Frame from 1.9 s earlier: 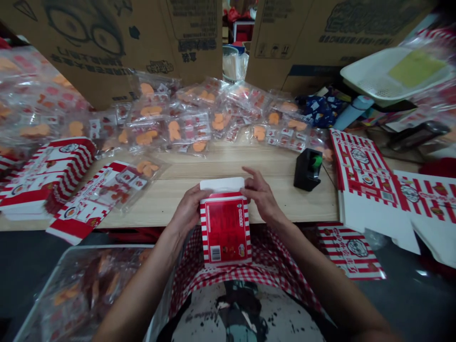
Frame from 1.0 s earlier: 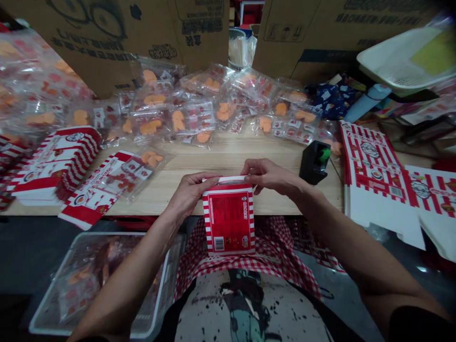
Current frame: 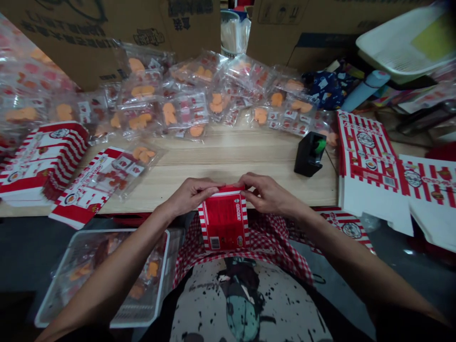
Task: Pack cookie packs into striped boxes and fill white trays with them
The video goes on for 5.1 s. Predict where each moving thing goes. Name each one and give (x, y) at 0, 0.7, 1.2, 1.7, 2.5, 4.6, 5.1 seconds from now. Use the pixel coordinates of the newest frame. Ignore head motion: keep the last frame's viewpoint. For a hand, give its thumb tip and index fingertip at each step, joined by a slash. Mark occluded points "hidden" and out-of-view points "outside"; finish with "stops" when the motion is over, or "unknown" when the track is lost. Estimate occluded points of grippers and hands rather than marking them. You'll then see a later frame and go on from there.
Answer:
red and white striped box: (224, 219) (261, 150) (267, 151) (270, 149) (258, 148) hidden hidden
black tape dispenser: (310, 154) (314, 150) (316, 149) (318, 149) (313, 156) stops
left hand: (224, 193)/(229, 186) (252, 141)/(255, 136) (251, 150)/(254, 145) (251, 150)/(254, 149) (246, 151)/(253, 146) unknown
right hand: (246, 193)/(240, 193) (310, 156)/(324, 151) (320, 154)/(328, 158) (319, 173)/(323, 178) (252, 143)/(257, 127) unknown

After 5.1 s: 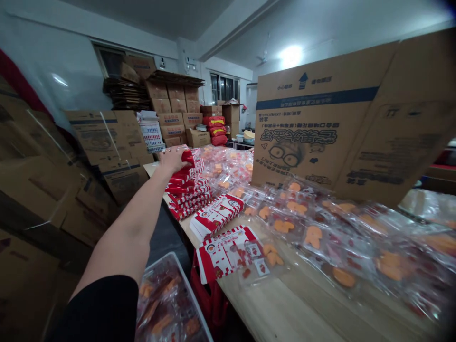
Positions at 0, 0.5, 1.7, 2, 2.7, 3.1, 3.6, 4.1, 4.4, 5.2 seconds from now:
red and white striped box: (227, 255) (227, 255) (237, 245) (236, 243) hidden outside hidden outside outside hidden

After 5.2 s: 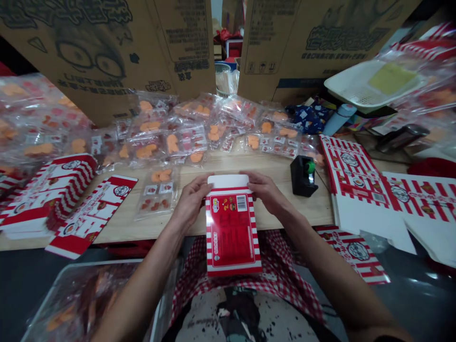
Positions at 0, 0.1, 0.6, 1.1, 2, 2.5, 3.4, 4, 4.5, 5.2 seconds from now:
red and white striped box: (231, 228) (230, 230) (230, 237) (230, 240) (226, 234) (247, 179) (262, 180) (254, 185) (259, 184) (259, 183)
black tape dispenser: (304, 176) (304, 176) (304, 176) (304, 176) (304, 176) (304, 172) (313, 171) (317, 174) stops
left hand: (216, 185)/(213, 176) (216, 188)/(214, 181) (220, 189)/(220, 185) (222, 195)/(219, 189) (224, 202)/(225, 191) (237, 177)/(241, 169) (252, 181)/(257, 180) (247, 187)/(250, 174) (247, 188)/(249, 177) (257, 185)/(262, 181)
right hand: (247, 187)/(241, 174) (247, 188)/(242, 183) (241, 190)/(235, 188) (241, 198)/(241, 195) (243, 193)/(244, 196) (305, 177)/(311, 181) (305, 190)/(304, 193) (261, 185)/(259, 160) (266, 180)/(260, 162) (260, 183)/(264, 162)

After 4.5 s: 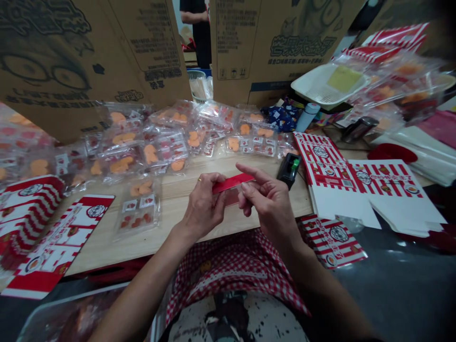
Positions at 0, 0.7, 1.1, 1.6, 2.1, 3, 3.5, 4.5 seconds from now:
red and white striped box: (234, 188) (235, 187) (237, 184) (204, 188) (205, 198) (192, 195) (194, 195) (192, 201)
clear cookie pack: (250, 145) (250, 145) (250, 145) (250, 145) (250, 145) (245, 158) (239, 171) (240, 181)
clear cookie pack: (264, 134) (264, 134) (264, 134) (264, 134) (264, 134) (260, 143) (258, 153) (258, 153)
left hand: (224, 193)/(223, 182) (232, 189)/(236, 185) (235, 177)/(233, 182) (174, 175)/(174, 177) (196, 226)/(195, 201) (208, 205)/(197, 192) (208, 207)/(197, 193) (204, 176)/(194, 173)
right hand: (238, 184)/(233, 166) (236, 187)/(239, 165) (255, 182)/(256, 161) (285, 191)/(278, 185) (238, 187)/(229, 178) (243, 169)/(239, 169) (240, 171)/(230, 160) (234, 161)/(233, 158)

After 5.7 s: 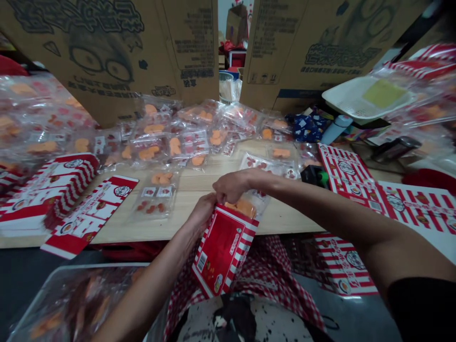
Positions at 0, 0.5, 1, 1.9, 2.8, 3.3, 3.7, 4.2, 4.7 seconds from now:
red and white striped box: (223, 250) (214, 239) (217, 250) (217, 252) (206, 203) (222, 187) stops
clear cookie pack: (249, 193) (227, 175) (224, 175) (210, 177) (197, 178) (220, 178) (223, 179) (222, 175) hidden
left hand: (224, 197)/(225, 198) (205, 191)/(205, 197) (201, 201)/(204, 204) (198, 207)/(200, 205) (173, 175)/(174, 180) (207, 182)/(202, 173) (207, 182)/(203, 177) (204, 185)/(204, 185) (207, 180)/(212, 178)
right hand: (228, 201)/(229, 207) (246, 151)/(238, 137) (239, 155)/(229, 147) (221, 147)/(205, 137) (235, 195)/(226, 173) (243, 191)/(230, 177) (242, 189)/(229, 179) (245, 188)/(234, 178) (247, 181)/(234, 176)

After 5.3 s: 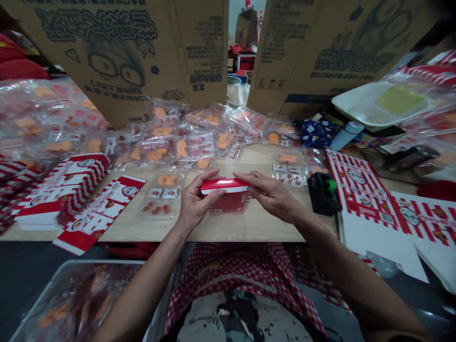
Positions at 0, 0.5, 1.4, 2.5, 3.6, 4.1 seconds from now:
red and white striped box: (227, 195) (230, 195) (235, 197) (236, 197) (246, 190) (247, 193)
left hand: (224, 191)/(217, 173) (219, 185)/(221, 182) (219, 187)/(226, 185) (232, 194)/(240, 186) (243, 181)/(245, 170) (245, 184)/(251, 176)
right hand: (248, 189)/(233, 177) (253, 183)/(246, 184) (258, 190)/(250, 185) (259, 194)/(247, 193) (266, 182)/(258, 174) (275, 191)/(263, 178)

